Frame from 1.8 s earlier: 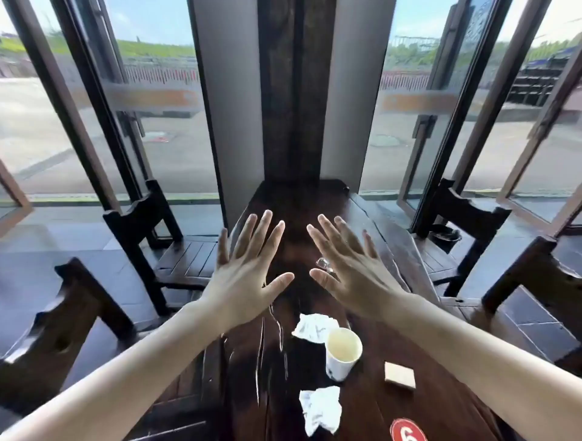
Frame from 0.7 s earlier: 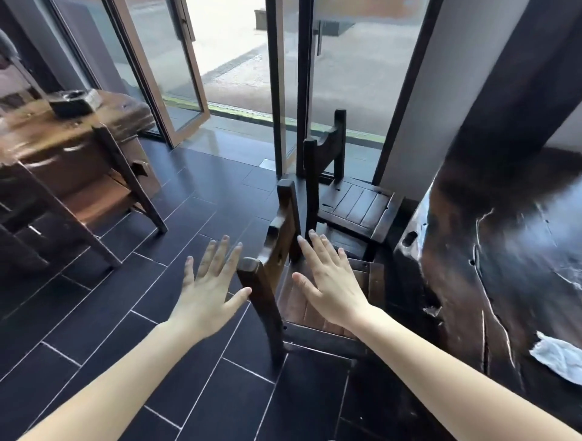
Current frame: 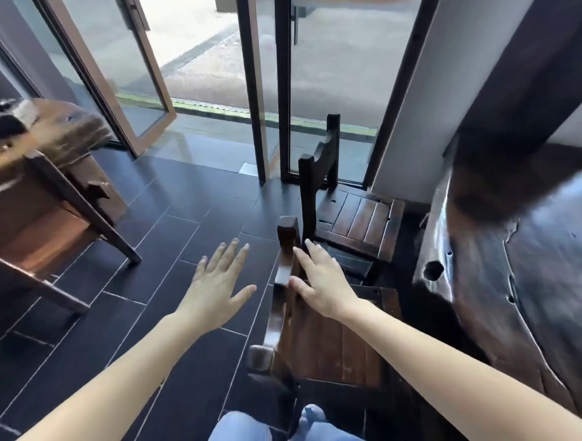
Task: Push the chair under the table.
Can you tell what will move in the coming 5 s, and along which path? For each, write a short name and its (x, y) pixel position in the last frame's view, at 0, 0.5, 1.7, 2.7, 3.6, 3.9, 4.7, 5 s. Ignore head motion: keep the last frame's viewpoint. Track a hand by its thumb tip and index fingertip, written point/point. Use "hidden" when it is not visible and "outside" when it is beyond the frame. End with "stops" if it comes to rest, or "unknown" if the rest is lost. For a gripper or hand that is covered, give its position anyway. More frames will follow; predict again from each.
dark wooden chair with slatted seat: (314, 336) (314, 336) (304, 304) (333, 310) (351, 302) (359, 291) (369, 285) (366, 281)
left hand: (256, 282)/(246, 241) (270, 247)/(286, 211) (276, 233)/(283, 220) (310, 245)/(302, 231) (327, 241)/(324, 226) (339, 233)/(338, 217) (345, 231)/(343, 217) (334, 232)/(345, 217)
right hand: (291, 276)/(294, 245) (302, 274)/(323, 261) (262, 337)/(274, 353) (309, 367)/(321, 375) (337, 359)/(346, 369) (342, 341)/(351, 351) (323, 343)/(355, 356) (333, 342)/(371, 349)

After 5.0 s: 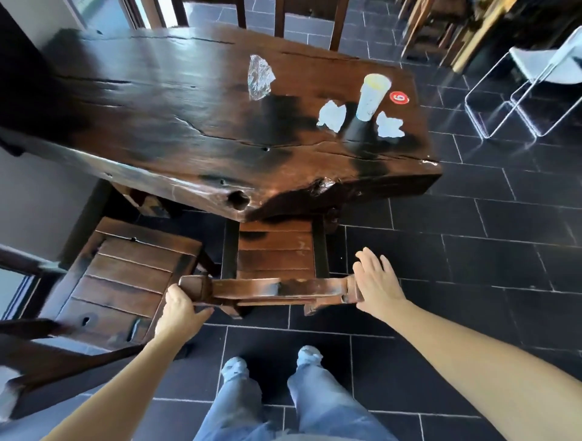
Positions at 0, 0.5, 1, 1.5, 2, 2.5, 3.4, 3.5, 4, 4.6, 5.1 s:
left hand: (212, 312)/(182, 297) (189, 322)/(200, 282) (179, 314)/(196, 276) (175, 303)/(195, 268) (239, 306)/(242, 266) (209, 317)/(232, 271) (192, 291)/(172, 245) (169, 292)/(144, 248) outside outside outside
right hand: (357, 301)/(356, 263) (356, 301)/(346, 275) (352, 303)/(341, 272) (344, 299)/(334, 268) (270, 296)/(282, 271) (263, 287)/(281, 263) (202, 289)/(200, 253) (175, 293)/(172, 256) (2, 338)/outside outside (21, 400)/(32, 367)

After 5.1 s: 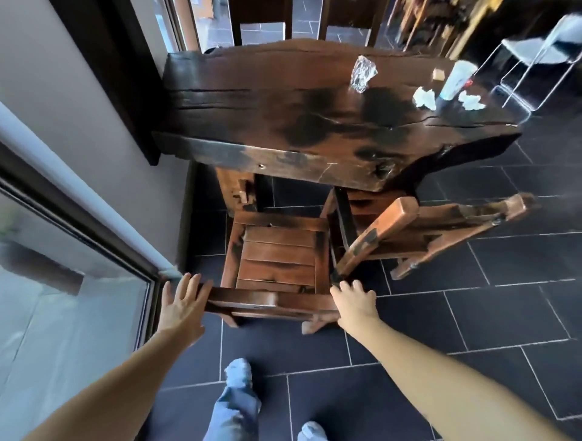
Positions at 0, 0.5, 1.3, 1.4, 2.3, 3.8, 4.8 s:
dark wooden chair with slatted seat: (414, 229) (414, 229) (414, 229) (414, 229) (414, 229) (414, 229) (394, 232)
dark wooden chair with slatted seat: (276, 280) (273, 267) (274, 246) (273, 245) (285, 232) (304, 228) (326, 218)
left hand: (198, 340)/(205, 287) (174, 294)/(204, 262) (183, 254)/(212, 225) (187, 252)/(215, 222) (219, 242)/(238, 215) (281, 235)/(269, 222) (398, 218)/(397, 196)
right hand: (347, 313)/(338, 292) (330, 294)/(328, 277) (324, 266)/(322, 246) (325, 264)/(324, 244) (347, 237)/(340, 219) (407, 231)/(406, 190) (447, 222)/(427, 211)

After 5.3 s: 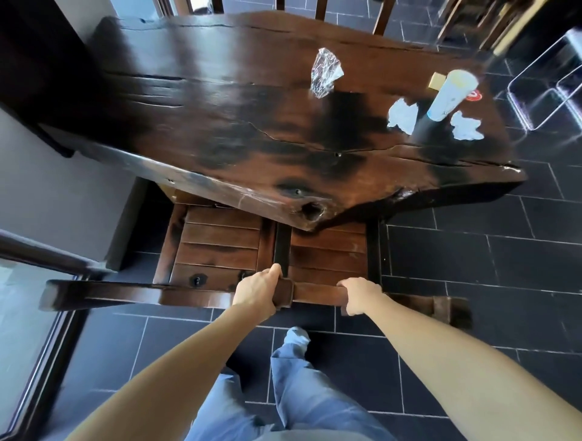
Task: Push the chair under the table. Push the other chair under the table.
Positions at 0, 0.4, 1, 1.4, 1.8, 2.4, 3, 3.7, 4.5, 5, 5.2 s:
dark wooden chair with slatted seat: (329, 273) (328, 273) (327, 284) (325, 281) (327, 282) (343, 276) stops
left hand: (269, 303)/(276, 278) (267, 306)/(276, 280) (270, 321)/(282, 296) (265, 313)/(274, 286) (275, 318)/(276, 282) (256, 296)/(251, 277) (387, 300)/(400, 252) outside outside outside outside
right hand: (348, 311)/(337, 283) (352, 314)/(337, 286) (357, 326)/(340, 305) (349, 320)/(337, 302) (347, 327)/(337, 296) (332, 316)/(327, 290) (409, 320)/(425, 286) outside outside outside outside

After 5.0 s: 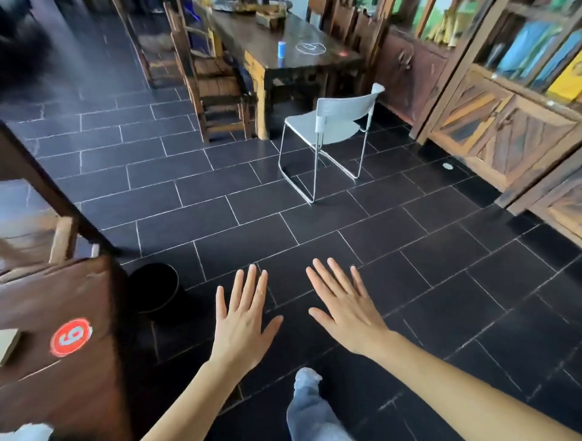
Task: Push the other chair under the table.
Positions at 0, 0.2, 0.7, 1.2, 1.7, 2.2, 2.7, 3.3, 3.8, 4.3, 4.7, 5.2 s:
wooden chair with orange-brown seat: (36, 227) (36, 227) (36, 227) (36, 227) (36, 227) (36, 227) (36, 227) (36, 227) (9, 236) (5, 238) (5, 252) (5, 258)
left hand: (277, 316)/(259, 274) (250, 245)/(221, 221) (153, 159)/(123, 154) (104, 94)/(72, 88) (37, 81)/(3, 91) outside outside outside outside (0, 135)/outside (3, 147)/outside outside
right hand: (312, 309)/(313, 273) (292, 230)/(291, 200) (181, 139)/(173, 123) (122, 95)/(109, 84) (45, 75)/(23, 73) outside outside outside outside outside outside outside

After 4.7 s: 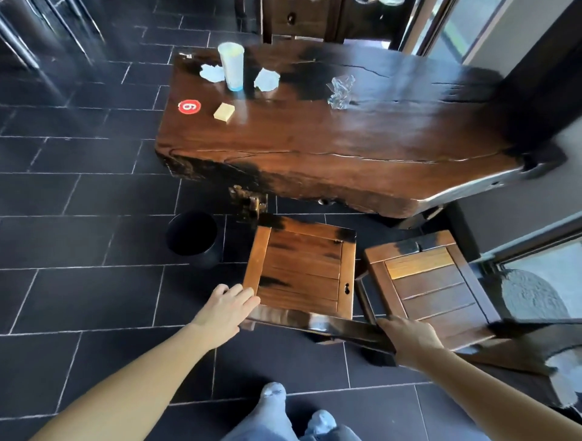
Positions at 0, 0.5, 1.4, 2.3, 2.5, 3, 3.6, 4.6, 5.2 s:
wooden chair with orange-brown seat: (300, 293) (299, 285) (301, 289) (315, 280) (315, 278) (313, 277) (308, 271) (314, 267) (314, 267)
left hand: (228, 340)/(244, 309) (236, 321)/(245, 297) (259, 295)/(247, 282) (262, 285)/(273, 283) (265, 276)/(276, 279) (269, 302)/(270, 284) (269, 328)/(270, 285) (357, 316)/(346, 268) outside
right hand: (391, 349)/(376, 324) (391, 336)/(376, 313) (384, 320)/(379, 316) (407, 285)/(401, 288) (407, 285)/(403, 289) (404, 288)/(403, 283) (327, 322)/(320, 273) (368, 332)/(368, 294) outside

